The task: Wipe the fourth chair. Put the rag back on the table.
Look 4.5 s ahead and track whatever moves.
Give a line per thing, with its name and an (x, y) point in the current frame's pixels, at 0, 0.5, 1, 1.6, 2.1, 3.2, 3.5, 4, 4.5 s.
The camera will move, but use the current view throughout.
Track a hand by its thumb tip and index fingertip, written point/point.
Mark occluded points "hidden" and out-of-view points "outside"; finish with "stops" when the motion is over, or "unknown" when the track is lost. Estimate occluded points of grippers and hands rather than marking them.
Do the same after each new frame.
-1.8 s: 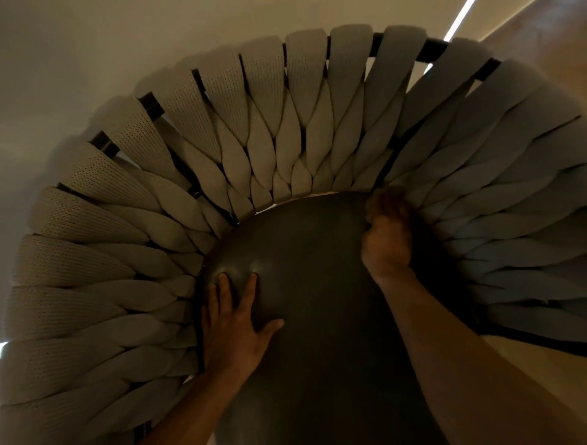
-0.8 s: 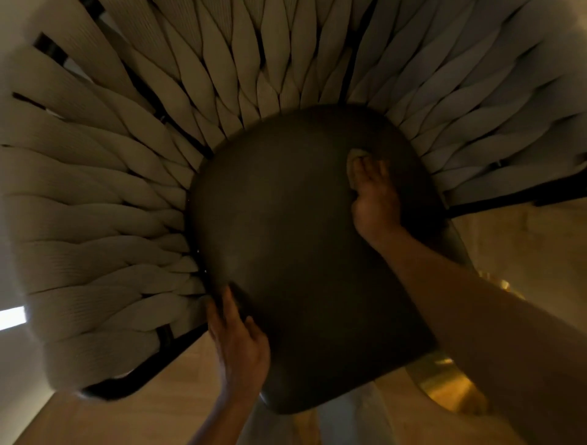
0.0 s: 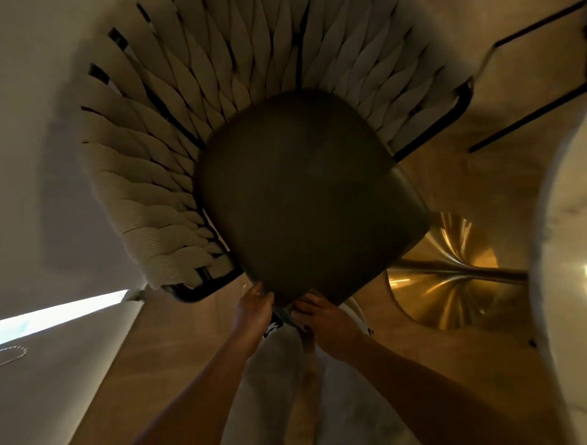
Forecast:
small grey-brown rag: (294, 310) (347, 333) (499, 432) outside outside outside outside outside outside
left hand: (269, 293)/(269, 279) (335, 325)/(327, 301) outside/(530, 392) outside outside outside outside outside outside
right hand: (306, 329)/(295, 320) (349, 345)/(339, 323) (542, 434)/(511, 422) outside outside outside outside outside outside

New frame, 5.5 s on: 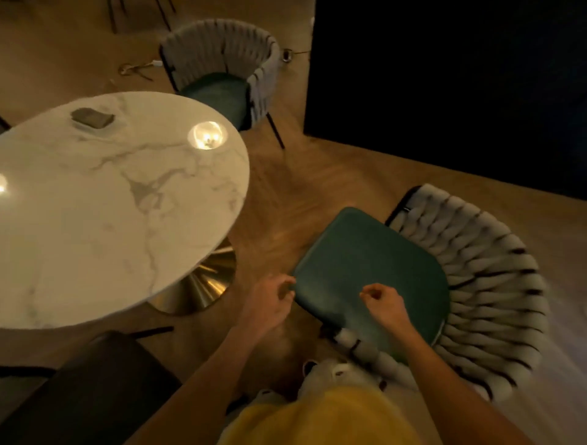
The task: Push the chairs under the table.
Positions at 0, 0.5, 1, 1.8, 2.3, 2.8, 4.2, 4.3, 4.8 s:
woven chair with green seat: (404, 284) (439, 293) (445, 296) (428, 313) (444, 304) (412, 287) (320, 260) (315, 259) (295, 253)
left hand: (291, 294)/(294, 282) (428, 370)/(410, 344) (439, 391)/(406, 369) (445, 401)/(396, 392) (489, 380)/(448, 404) (439, 362)/(407, 392) (339, 324)/(303, 353) (334, 323)/(298, 350) (311, 314)/(273, 342)
right hand: (362, 296)/(360, 293) (493, 373)/(527, 357) (494, 375)/(532, 354) (487, 358)/(490, 348) (488, 330)/(477, 322) (458, 310)/(450, 308) (366, 277)/(364, 275) (361, 276)/(359, 274) (342, 269)/(341, 268)

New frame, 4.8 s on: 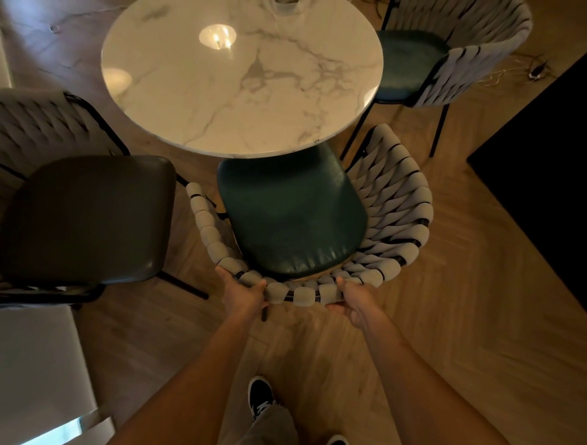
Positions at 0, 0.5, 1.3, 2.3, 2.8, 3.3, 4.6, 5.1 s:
woven chair with green seat: (305, 220) (305, 220) (409, 106) stops
woven chair with green seat: (433, 57) (433, 57) (433, 57) (433, 57) (433, 57) (430, 51) (417, 79) (401, 72)
left hand: (263, 277)/(216, 263) (263, 278)/(217, 263) (462, 242)/(460, 235) (502, 70)/(498, 69) (484, 43)/(468, 39) (486, 40)/(465, 55) (524, 59)/(492, 71) (499, 51)/(473, 64)
right hand: (335, 280)/(338, 280) (334, 279)/(342, 281) (535, 253)/(529, 252) (547, 72)/(544, 75) (525, 38)/(521, 46) (514, 40)/(511, 48) (516, 43)/(514, 49) (494, 35)/(489, 42)

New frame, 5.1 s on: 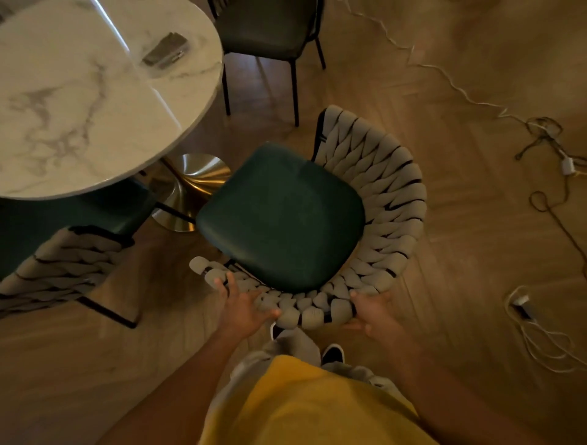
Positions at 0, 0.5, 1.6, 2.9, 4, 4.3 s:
woven chair with green seat: (307, 220) (303, 216) (298, 213) (256, 192) (210, 212) (210, 212)
left hand: (279, 308)/(260, 287) (312, 280)/(287, 271) (373, 267)/(337, 267) (308, 232)/(276, 233) (394, 177)/(380, 175) (395, 126)/(381, 122)
right hand: (348, 290)/(353, 293) (377, 253)/(392, 247) (395, 235)/(379, 214) (330, 200)/(319, 184) (415, 148)/(401, 134) (425, 98)/(416, 91)

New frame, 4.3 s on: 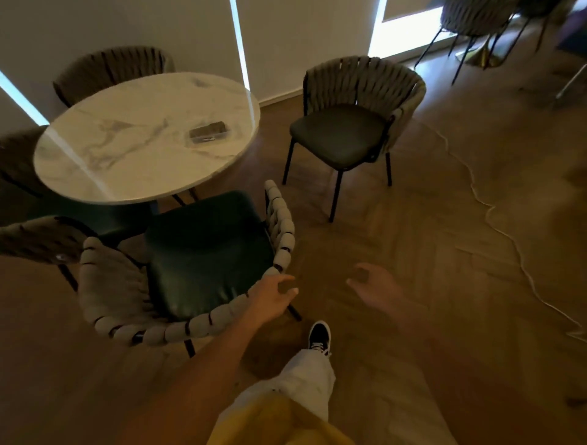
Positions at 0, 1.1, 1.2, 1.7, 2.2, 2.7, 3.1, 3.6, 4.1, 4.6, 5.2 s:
woven chair with dark olive seat: (353, 117) (353, 117) (353, 117) (353, 117) (355, 120) (340, 123) (340, 124) (339, 126) (339, 127) (330, 129) (329, 129)
left hand: (297, 290)/(295, 277) (400, 135)/(392, 134) (406, 125)/(398, 124) (409, 105)/(399, 100) (405, 100)/(400, 95) (377, 108)/(373, 108) (400, 95)/(385, 109) (397, 88)/(388, 104) (405, 80)/(395, 96) (394, 81)/(385, 94) (390, 80)/(383, 90)
right hand: (349, 279)/(355, 267) (433, 134)/(429, 139) (436, 125)/(432, 127) (429, 95)/(424, 96) (424, 84)/(416, 86) (411, 90)/(397, 89) (407, 95)/(394, 100) (402, 77)/(390, 84) (396, 73)/(383, 80) (385, 76)/(370, 79) (381, 75)/(367, 80)

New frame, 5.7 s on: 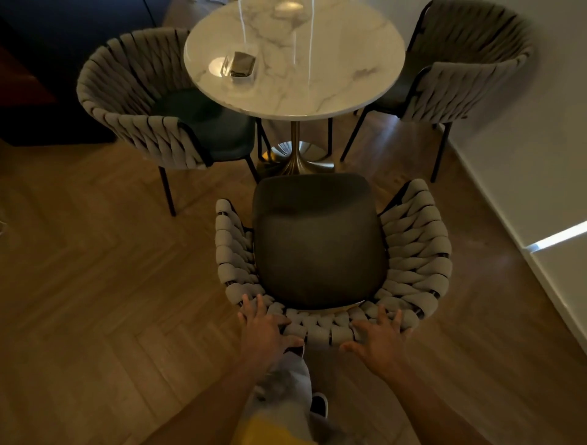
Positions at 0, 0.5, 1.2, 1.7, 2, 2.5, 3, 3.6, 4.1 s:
woven chair with dark olive seat: (326, 257) (327, 216) (323, 191) (318, 192) (320, 190) (267, 216) (267, 216) (267, 216) hidden
left hand: (303, 338)/(292, 316) (307, 281)/(296, 266) (311, 255)/(299, 244) (305, 258)/(294, 246) (312, 244)/(301, 247) (415, 214)/(407, 213) (508, 177)/(497, 177) (498, 100)/(489, 102) (503, 53)/(484, 55)
right hand: (341, 343)/(353, 318) (342, 289)/(351, 273) (345, 258)/(354, 243) (340, 257)/(350, 244) (343, 257)/(349, 245) (448, 226)/(444, 223) (569, 179)/(563, 176) (553, 98)/(551, 99) (532, 62)/(532, 65)

